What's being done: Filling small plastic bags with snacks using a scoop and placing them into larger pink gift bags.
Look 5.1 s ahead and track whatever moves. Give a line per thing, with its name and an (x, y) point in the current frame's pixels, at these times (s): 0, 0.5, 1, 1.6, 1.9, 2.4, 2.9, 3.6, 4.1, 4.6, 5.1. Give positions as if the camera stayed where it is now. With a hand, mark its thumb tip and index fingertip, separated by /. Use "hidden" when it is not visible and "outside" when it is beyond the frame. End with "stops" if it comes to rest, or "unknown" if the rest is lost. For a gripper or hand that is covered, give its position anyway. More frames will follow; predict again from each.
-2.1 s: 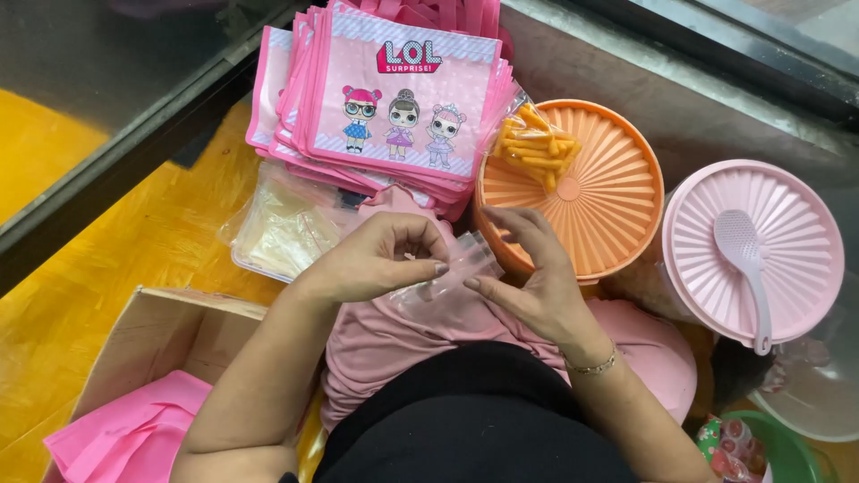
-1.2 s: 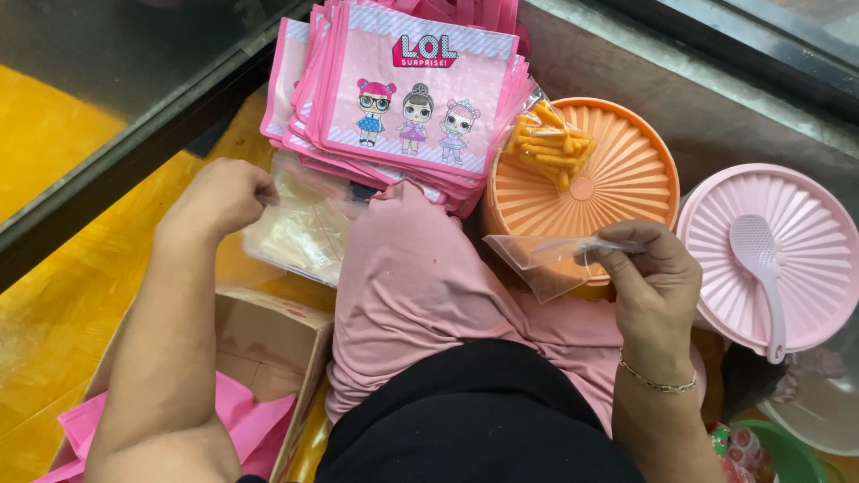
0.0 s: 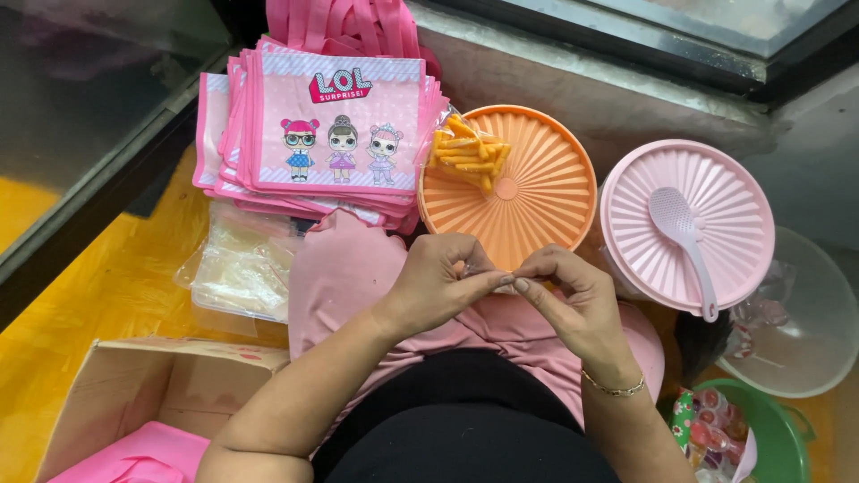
small clear zip bag: (494, 282) (500, 274) (502, 288) (513, 290) (510, 285) (519, 267) (518, 274) (514, 280) (504, 276) stops
lilac plastic scoop: (686, 240) (686, 240) (686, 240) (686, 240) (686, 240) (686, 240) (682, 236) (643, 310) (657, 303) (834, 312) (801, 350)
round pink ribbed lid: (687, 224) (687, 224) (687, 224) (687, 224) (687, 224) (687, 224) (687, 224) (686, 220) (696, 218) outside (817, 317)
left hand: (505, 277)/(492, 275) (525, 292)/(509, 271) (492, 279)/(471, 288) (486, 316)/(476, 293) (476, 318)/(470, 300) (526, 305)/(520, 225) (530, 295)/(509, 236) (526, 297)/(511, 252) (513, 295)/(503, 255) stops
right hand: (518, 282)/(516, 270) (510, 288)/(516, 279) (543, 273)/(547, 274) (559, 258)/(561, 259) (563, 264)/(563, 270) (519, 286)/(526, 286) (685, 271)/(705, 257) (695, 328)/(689, 309) (700, 317)/(702, 306) outside (791, 370)/(810, 381)

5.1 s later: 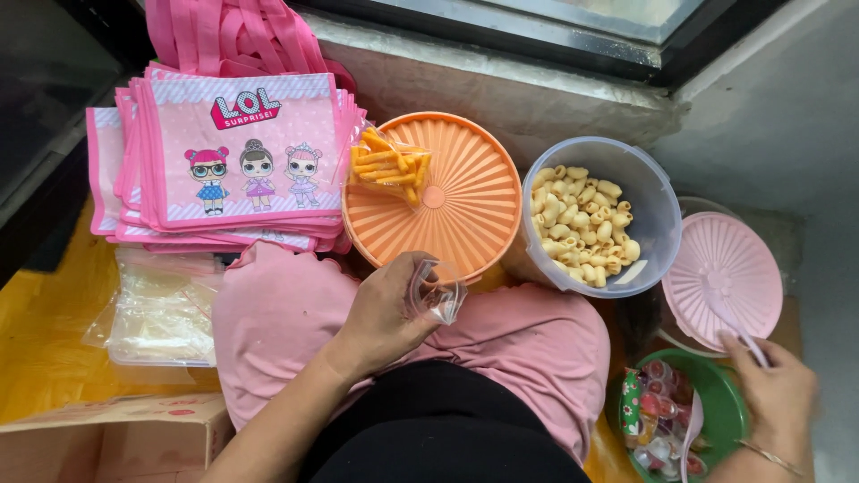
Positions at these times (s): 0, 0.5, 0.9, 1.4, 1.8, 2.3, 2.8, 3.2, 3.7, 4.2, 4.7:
small clear zip bag: (438, 294) (456, 290) (444, 288) (442, 293) (450, 298) (457, 291) (582, 202) (631, 197) (608, 188) (570, 189) (555, 202)
lilac plastic scoop: (729, 315) (634, 193) (606, 206) (584, 217) (574, 226) (599, 209) (669, 206) (708, 174) (640, 205) (586, 219) (580, 219)
left hand: (451, 306)/(435, 267) (467, 305)/(453, 263) (464, 303)/(441, 265) (461, 307)/(440, 276) (470, 315)/(450, 282) (472, 304)/(455, 276) (592, 231)/(575, 184) (648, 217)/(614, 189) (625, 211)/(607, 167) (584, 216)/(567, 164) (579, 222)/(555, 172)
right hand: (723, 335)/(740, 343) (665, 231)/(645, 219) (624, 211)/(616, 208) (586, 218)/(584, 214) (585, 226)/(575, 223) (623, 216)/(611, 211) (711, 225)/(684, 228) (732, 190)/(721, 188) (659, 216)/(658, 215) (595, 216)/(587, 213) (587, 222)/(581, 227)

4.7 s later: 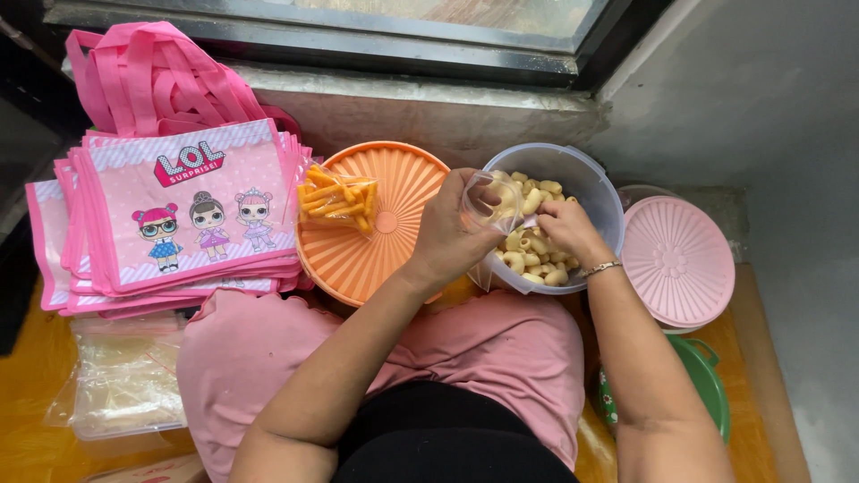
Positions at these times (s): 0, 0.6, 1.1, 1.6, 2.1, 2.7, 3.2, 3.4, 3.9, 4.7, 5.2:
small clear zip bag: (491, 208) (523, 194) (575, 191) (558, 190) (551, 229) (546, 234) (539, 224) (537, 230) (508, 248) (443, 237) (430, 236)
lilac plastic scoop: (534, 219) (606, 195) (633, 169) (624, 164) (604, 201) (612, 209) (603, 202) (599, 206) (557, 234) (572, 195) (538, 213)
left hand: (516, 223)/(486, 180) (532, 216)/(510, 187) (599, 208)/(562, 179) (576, 212)/(550, 167) (548, 261)/(549, 208) (527, 276)/(531, 202) (515, 237)/(512, 199) (510, 249)/(514, 196) (524, 290)/(508, 195) (467, 251)/(432, 212) (438, 245)/(405, 195)
right hand: (541, 220)/(537, 225) (629, 206)/(621, 217) (662, 176)/(643, 168) (606, 195)/(632, 169) (585, 218)/(588, 211) (596, 214)/(602, 214) (597, 206)/(598, 207) (595, 213)/(594, 208) (562, 236)/(561, 229) (585, 205)/(585, 194) (554, 204)/(541, 201)

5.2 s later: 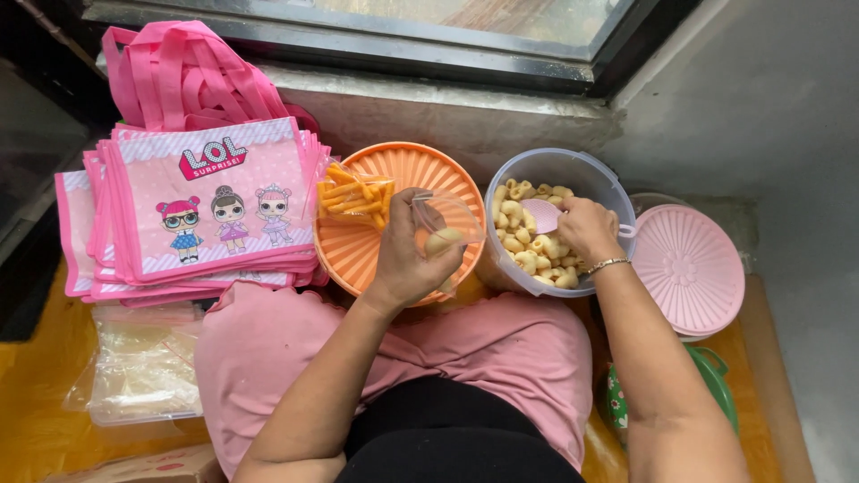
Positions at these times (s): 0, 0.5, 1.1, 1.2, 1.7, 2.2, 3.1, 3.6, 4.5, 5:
small clear zip bag: (448, 235) (447, 240) (441, 240) (441, 239) (548, 198) (583, 198) (578, 201) (568, 212) (583, 237) (583, 239)
lilac plastic scoop: (550, 219) (546, 230) (552, 231) (557, 222) (646, 188) (642, 163) (618, 182) (610, 199) (622, 211) (621, 222)
left hand: (456, 244)/(426, 194) (458, 248)/(428, 198) (458, 245)/(427, 196) (457, 245)/(428, 195) (553, 223)/(532, 175) (588, 225)/(568, 188) (595, 228)/(574, 177) (599, 228)/(562, 174) (559, 245)/(544, 193) (569, 272)/(551, 189)
right hand: (567, 211)/(554, 207) (556, 227)/(546, 222) (559, 231)/(550, 229) (568, 224)/(558, 220) (676, 191)/(649, 185) (664, 164)/(650, 156) (598, 200)/(617, 183) (590, 221)/(605, 195) (628, 225)/(625, 215) (628, 238)/(630, 232)

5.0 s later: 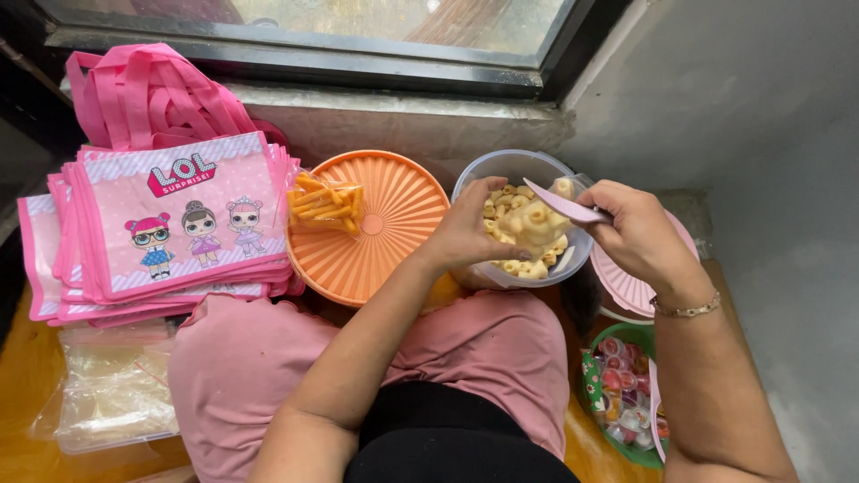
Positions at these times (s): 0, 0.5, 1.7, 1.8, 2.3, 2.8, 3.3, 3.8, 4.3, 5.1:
small clear zip bag: (537, 225) (482, 240) (400, 243) (402, 243) (406, 247) (404, 246) (391, 225) (389, 231) (375, 240) (375, 243)
lilac plastic scoop: (569, 207) (658, 216) (531, 244) (514, 258) (533, 279) (509, 162) (526, 186) (488, 210) stops
round pink ribbed lid: (639, 266) (639, 266) (560, 200) (541, 205) (523, 212) stops
left hand: (526, 257)/(506, 182) (489, 274)/(475, 216) (424, 265)/(401, 215) (422, 264)/(400, 217) (424, 268)/(405, 232) (425, 265)/(405, 225) (414, 254)/(377, 211) (410, 258)/(384, 216) (405, 252)/(387, 222) (376, 226)/(381, 217)
right hand: (577, 220)/(577, 215) (642, 239)/(648, 229) (545, 259)/(547, 244) (530, 272)/(528, 255) (535, 296)/(537, 270) (522, 166)/(530, 172) (526, 204)/(544, 192) (458, 220)/(462, 195) (389, 226)/(383, 223) (401, 231)/(395, 226)

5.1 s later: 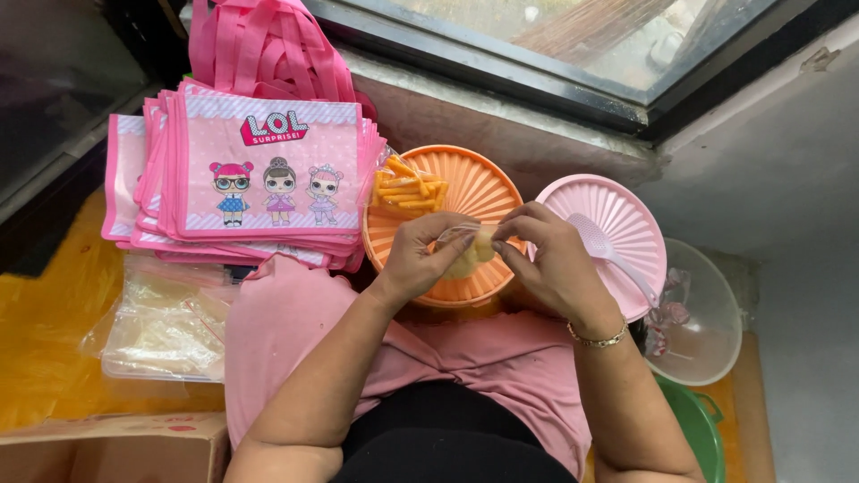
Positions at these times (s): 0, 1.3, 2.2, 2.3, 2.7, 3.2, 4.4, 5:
left hand: (474, 233)/(481, 225) (463, 230)/(466, 229) (474, 245)/(472, 243) (475, 248)/(471, 244) (474, 242)/(474, 244) (474, 241)/(475, 244) (466, 242)/(463, 242) (465, 247)/(460, 232)
right hand: (498, 244)/(494, 238) (493, 243)/(499, 225) (484, 245)/(486, 242) (485, 244)/(485, 244) (483, 247)/(480, 242) (483, 242)/(487, 243) (499, 240)/(501, 242) (507, 244)/(512, 245)

